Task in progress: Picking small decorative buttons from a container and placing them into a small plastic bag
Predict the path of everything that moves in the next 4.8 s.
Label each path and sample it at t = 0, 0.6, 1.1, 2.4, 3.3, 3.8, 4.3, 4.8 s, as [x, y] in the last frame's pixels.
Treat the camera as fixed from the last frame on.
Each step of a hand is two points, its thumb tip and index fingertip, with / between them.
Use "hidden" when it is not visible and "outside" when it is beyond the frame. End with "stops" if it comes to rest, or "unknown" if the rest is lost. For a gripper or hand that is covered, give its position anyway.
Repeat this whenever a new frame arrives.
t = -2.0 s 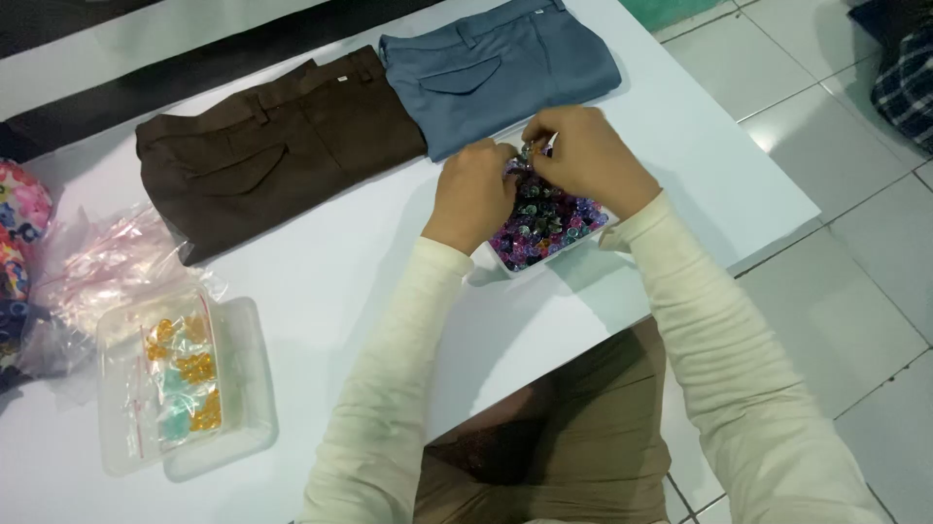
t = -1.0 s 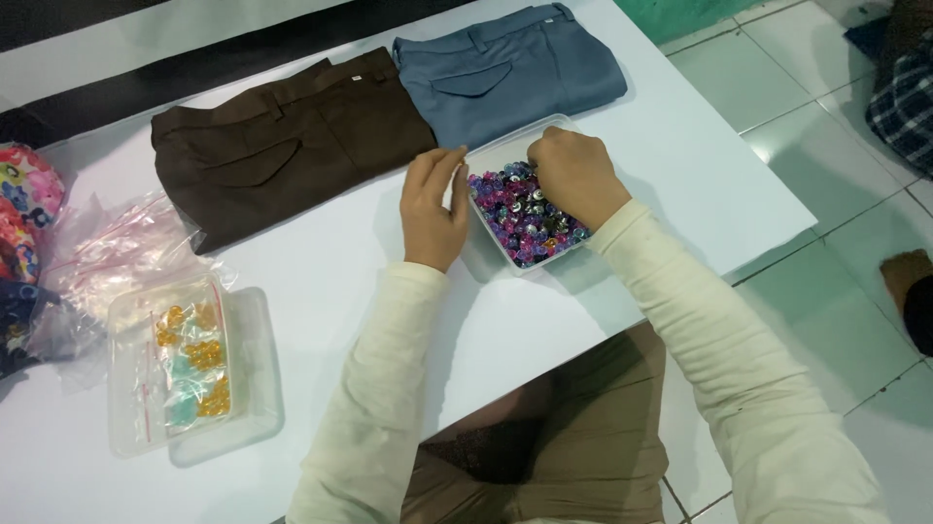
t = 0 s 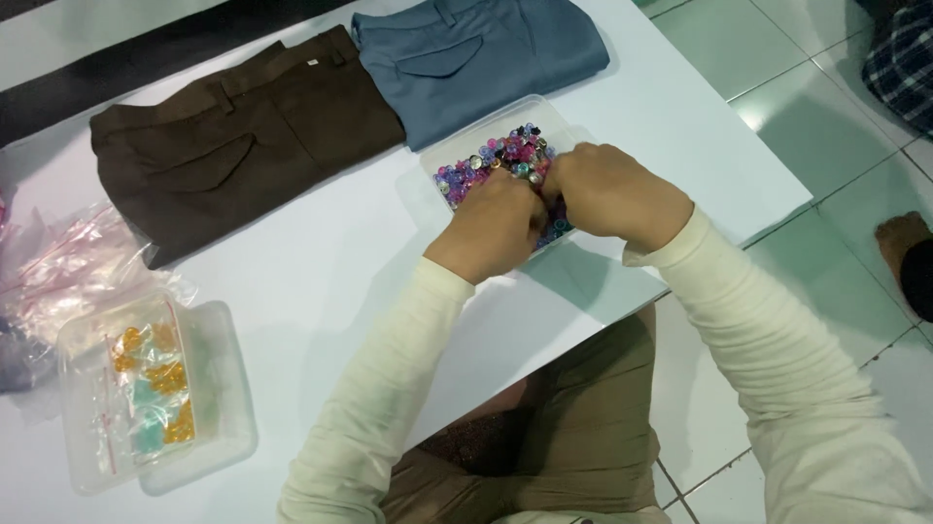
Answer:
left hand: [530, 235]/[528, 237] [496, 203]/[495, 209] [499, 177]/[508, 177] [297, 261]/[300, 251] [296, 252]/[295, 245] [302, 254]/[293, 245] [301, 256]/[296, 245] [299, 265]/[285, 248]
right hand: [579, 202]/[561, 203] [547, 157]/[541, 157] [537, 157]/[525, 149] [324, 238]/[317, 233] [317, 240]/[309, 236] [313, 240]/[306, 236] [318, 241]/[310, 237] [339, 258]/[328, 241]

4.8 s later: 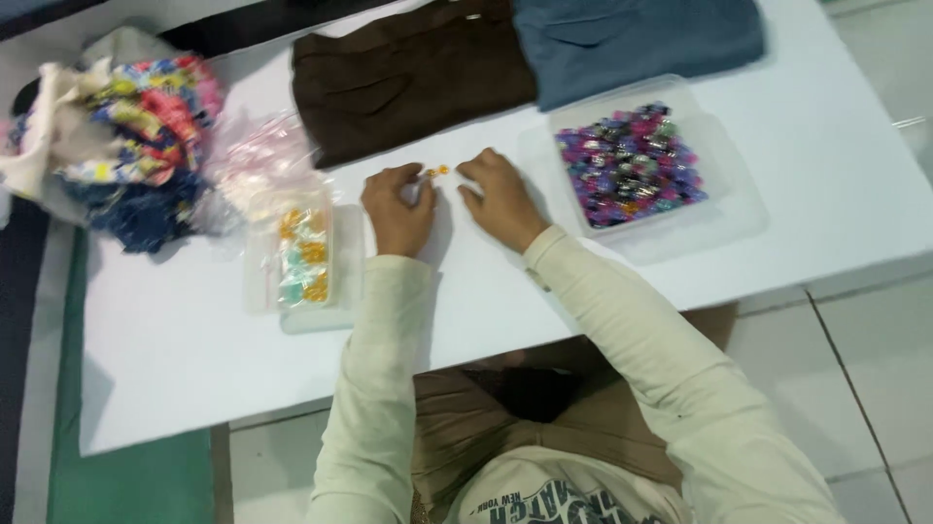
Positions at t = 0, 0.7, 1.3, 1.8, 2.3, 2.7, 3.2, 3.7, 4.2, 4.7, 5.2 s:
left hand: [428, 185]/[421, 168] [568, 210]/[588, 203] [601, 183]/[614, 178] [615, 211]/[608, 198] [605, 177]/[609, 174] [602, 178]/[608, 181] [584, 182]/[605, 171] [589, 178]/[605, 170] [628, 141]/[632, 128] [575, 150]/[581, 150] [615, 171]/[627, 169]
right hand: [462, 186]/[456, 170] [635, 209]/[617, 223] [685, 164]/[657, 159] [678, 185]/[666, 183] [670, 174]/[667, 179] [675, 172]/[673, 177] [644, 201]/[646, 201] [646, 186]/[642, 193] [646, 134]/[628, 110] [605, 191]/[598, 176] [669, 162]/[659, 173]

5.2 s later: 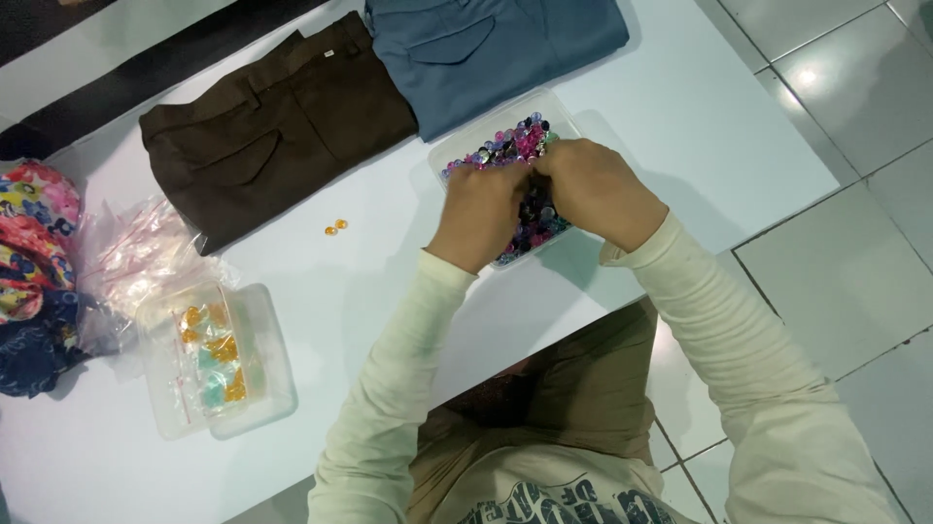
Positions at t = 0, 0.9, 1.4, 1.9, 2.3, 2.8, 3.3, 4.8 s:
left hand: [513, 192]/[524, 187] [330, 258]/[333, 251] [327, 253]/[321, 248] [322, 254]/[316, 243] [313, 259]/[303, 245] [379, 249]/[383, 231] [518, 230]/[537, 190] [495, 185]/[497, 185]
right hand: [559, 178]/[553, 188] [362, 285]/[351, 280] [326, 247]/[322, 238] [332, 243]/[327, 235] [342, 245]/[336, 232] [448, 354]/[432, 330] [561, 255]/[555, 237] [558, 188]/[546, 198]

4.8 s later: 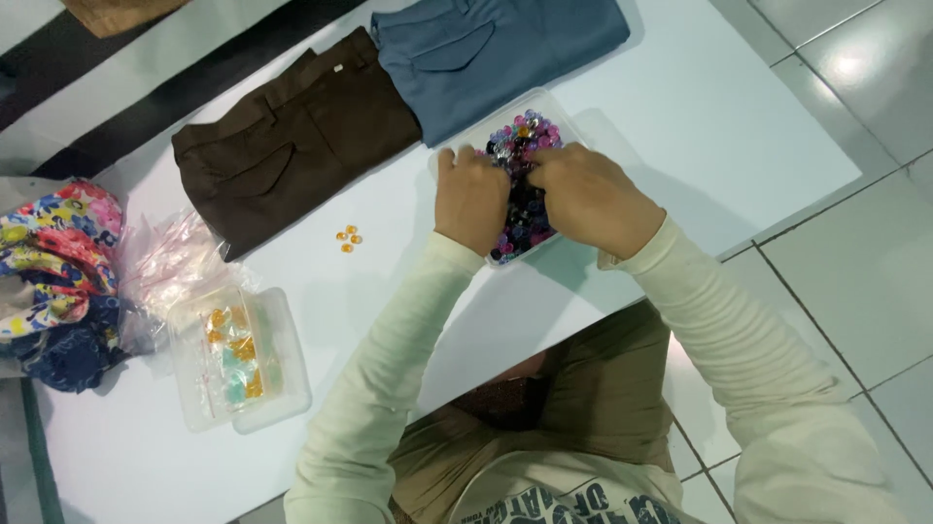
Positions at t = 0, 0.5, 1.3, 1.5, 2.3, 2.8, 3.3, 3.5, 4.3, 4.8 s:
left hand: [493, 186]/[496, 187] [486, 185]/[493, 183] [488, 190]/[491, 191] [482, 185]/[481, 189] [462, 193]/[474, 188] [462, 177]/[472, 164] [438, 179]/[446, 166] [391, 223]/[392, 207] [328, 273]/[328, 271] [327, 271]/[324, 267]
right hand: [553, 186]/[543, 197] [530, 128]/[534, 140] [550, 160]/[550, 166] [545, 166]/[546, 169] [509, 153]/[509, 165] [503, 166]/[485, 152] [491, 166]/[482, 157] [463, 179]/[453, 164] [328, 267]/[319, 262] [329, 265]/[325, 257]

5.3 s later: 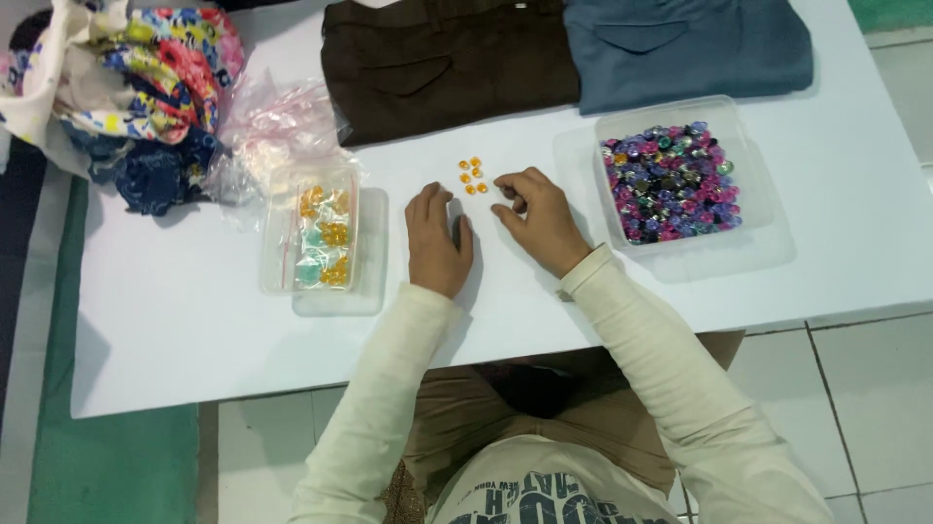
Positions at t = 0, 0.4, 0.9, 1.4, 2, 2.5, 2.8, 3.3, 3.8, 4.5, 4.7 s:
left hand: [463, 218]/[452, 197] [512, 282]/[483, 242] [624, 185]/[623, 188] [612, 187]/[614, 196] [607, 160]/[621, 155] [637, 157]/[651, 145] [650, 158]/[663, 155] [650, 130]/[653, 126] [616, 152]/[619, 151] [628, 147]/[641, 137] [634, 149]/[649, 132]
right hand: [496, 207]/[495, 184] [527, 300]/[516, 263] [719, 305]/[709, 268] [801, 246]/[800, 220] [638, 178]/[643, 176] [697, 155]/[690, 155] [710, 151]/[698, 139] [678, 166]/[677, 152] [671, 161]/[669, 172] [641, 175]/[639, 186] [665, 163]/[660, 164]

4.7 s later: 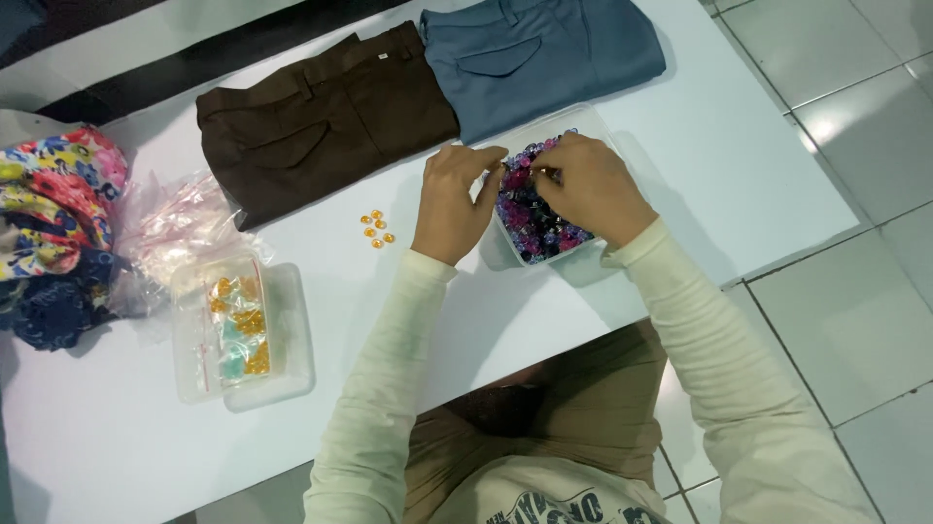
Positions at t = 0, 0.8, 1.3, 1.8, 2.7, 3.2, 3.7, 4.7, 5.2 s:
small clear zip bag: hidden hidden hidden hidden hidden hidden hidden [353, 183] [335, 197]
left hand: [500, 171]/[507, 154] [360, 269]/[359, 262] [370, 269]/[362, 252] [359, 269]/[352, 250] [353, 259]/[345, 228] [331, 252]/[327, 236] [234, 204]/[233, 202] [312, 175]/[323, 168] [300, 190]/[284, 169]
right hand: [537, 175]/[535, 176] [373, 256]/[361, 251] [386, 259]/[380, 251] [390, 252]/[377, 235] [389, 235]/[365, 208] [384, 211]/[381, 199] [388, 220]/[384, 208] [384, 192]/[396, 147] [362, 183]/[360, 189]

